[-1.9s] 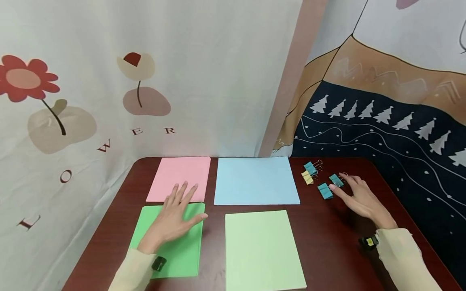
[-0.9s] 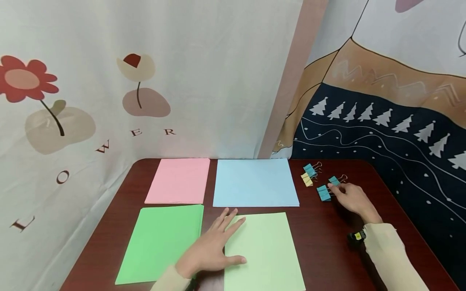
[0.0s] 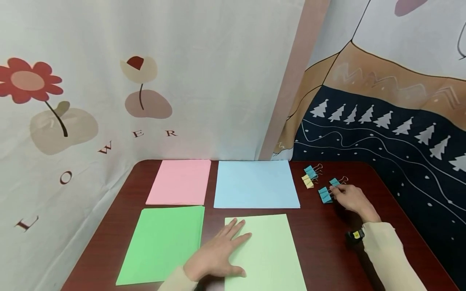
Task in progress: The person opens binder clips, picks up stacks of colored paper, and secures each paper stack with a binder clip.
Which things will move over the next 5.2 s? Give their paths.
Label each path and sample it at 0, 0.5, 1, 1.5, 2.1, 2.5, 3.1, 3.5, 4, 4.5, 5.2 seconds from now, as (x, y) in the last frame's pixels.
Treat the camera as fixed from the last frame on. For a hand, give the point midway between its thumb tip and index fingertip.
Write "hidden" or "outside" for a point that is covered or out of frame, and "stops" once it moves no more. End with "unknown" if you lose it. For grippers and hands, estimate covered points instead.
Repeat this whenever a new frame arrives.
pale green paper stack: (261, 252) (261, 252) (261, 252) (261, 252) (261, 252) (261, 252) (261, 252) (263, 256) (264, 255) (255, 241) (250, 213)
large teal binder clip: (325, 195) (323, 195) (322, 195) (324, 196) (321, 192) (318, 190) (315, 185) (314, 185) (312, 185) (310, 183) (307, 182)
right hand: (327, 189) (328, 190) (324, 193) (325, 193) (327, 190) (325, 188) (323, 185) (321, 185) (319, 184) (317, 182) (314, 182)

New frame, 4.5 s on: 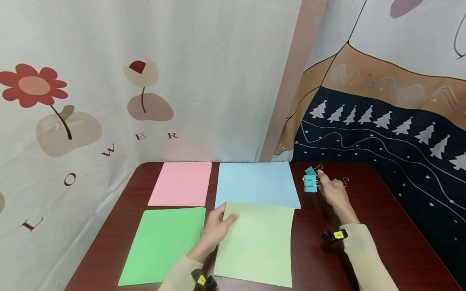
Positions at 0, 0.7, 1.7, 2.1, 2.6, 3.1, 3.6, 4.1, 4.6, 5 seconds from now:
pale green paper stack: (256, 242) (250, 214) (247, 199) (246, 200) (248, 201) (249, 201) (246, 202) (248, 212) (253, 226) (256, 238)
large teal binder clip: (310, 184) (306, 183) (293, 188) (288, 190) (284, 191) (281, 194) (278, 194) (280, 204) (285, 218) (287, 231)
left hand: (233, 209) (222, 186) (217, 173) (217, 173) (218, 172) (220, 175) (218, 177) (219, 187) (222, 198) (228, 213)
right hand: (317, 183) (314, 183) (300, 187) (294, 189) (292, 190) (287, 193) (280, 196) (284, 203) (288, 216) (291, 228)

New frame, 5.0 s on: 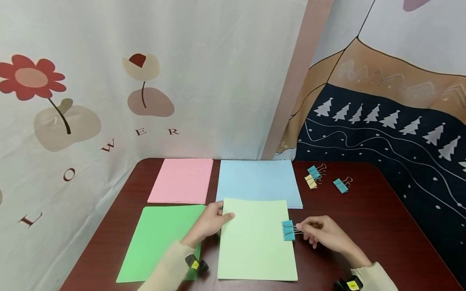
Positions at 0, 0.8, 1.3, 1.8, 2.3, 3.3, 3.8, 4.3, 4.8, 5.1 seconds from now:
pale green paper stack: (257, 238) (258, 247) stops
large teal binder clip: (288, 230) (289, 239) stops
left hand: (228, 211) (223, 228) (220, 226) (217, 204) (222, 183) (227, 183) stops
right hand: (293, 228) (294, 237) (293, 238) (298, 227) (313, 199) (337, 178) (339, 184) (342, 187) (343, 187) (340, 185)

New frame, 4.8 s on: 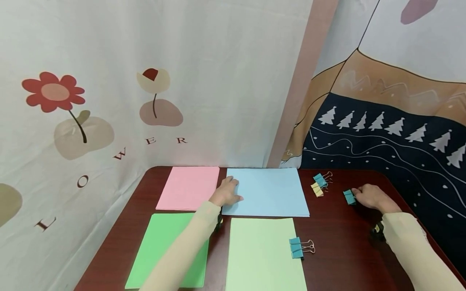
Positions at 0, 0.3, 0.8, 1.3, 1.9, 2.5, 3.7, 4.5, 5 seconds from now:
light blue paper stack: (264, 192) (264, 192) (264, 192) (265, 191) (267, 192) (270, 191) (263, 181) (260, 183) (262, 184)
medium teal binder clip: (349, 196) (349, 196) (347, 196) (342, 194) (340, 194) (341, 191) (326, 181) (315, 183) (310, 184)
left hand: (234, 190) (234, 191) (230, 197) (231, 196) (232, 194) (232, 186) (223, 180) (223, 183) (223, 185)
right hand: (350, 194) (347, 192) (351, 193) (344, 191) (345, 189) (344, 188) (330, 180) (318, 184) (313, 185)

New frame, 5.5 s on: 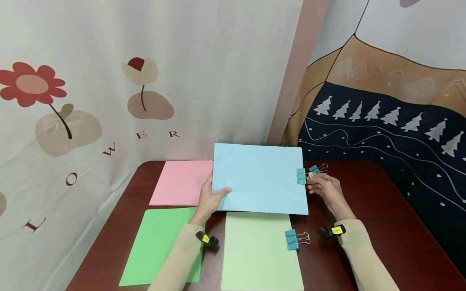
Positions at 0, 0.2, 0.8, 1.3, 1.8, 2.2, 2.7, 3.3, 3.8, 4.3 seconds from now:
left hand: (219, 178) (219, 178) (217, 179) (218, 180) (219, 181) (218, 185) (216, 193) (187, 171) (162, 175) (161, 179)
right hand: (303, 176) (303, 175) (301, 171) (297, 171) (295, 174) (296, 180) (296, 177) (301, 170) (313, 168) (316, 173)

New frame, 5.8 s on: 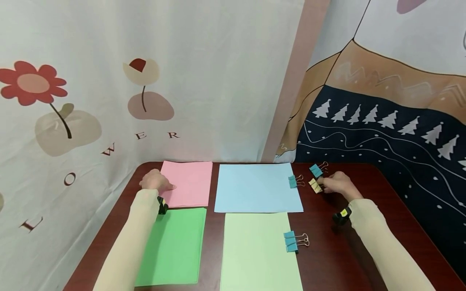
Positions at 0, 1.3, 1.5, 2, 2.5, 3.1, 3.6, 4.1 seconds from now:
pink paper stack: (183, 184) (184, 179) (184, 178) (188, 174) (202, 175) (216, 172) (226, 175) (233, 179)
yellow binder clip: (315, 186) (317, 181) (316, 179) (311, 175) (301, 173) (294, 171) (282, 175) (278, 177)
left hand: (160, 184) (163, 176) (162, 176) (165, 173) (180, 174) (193, 172) (203, 175) (210, 176)
right hand: (318, 182) (318, 176) (318, 175) (315, 171) (305, 171) (298, 170) (286, 174) (282, 176)

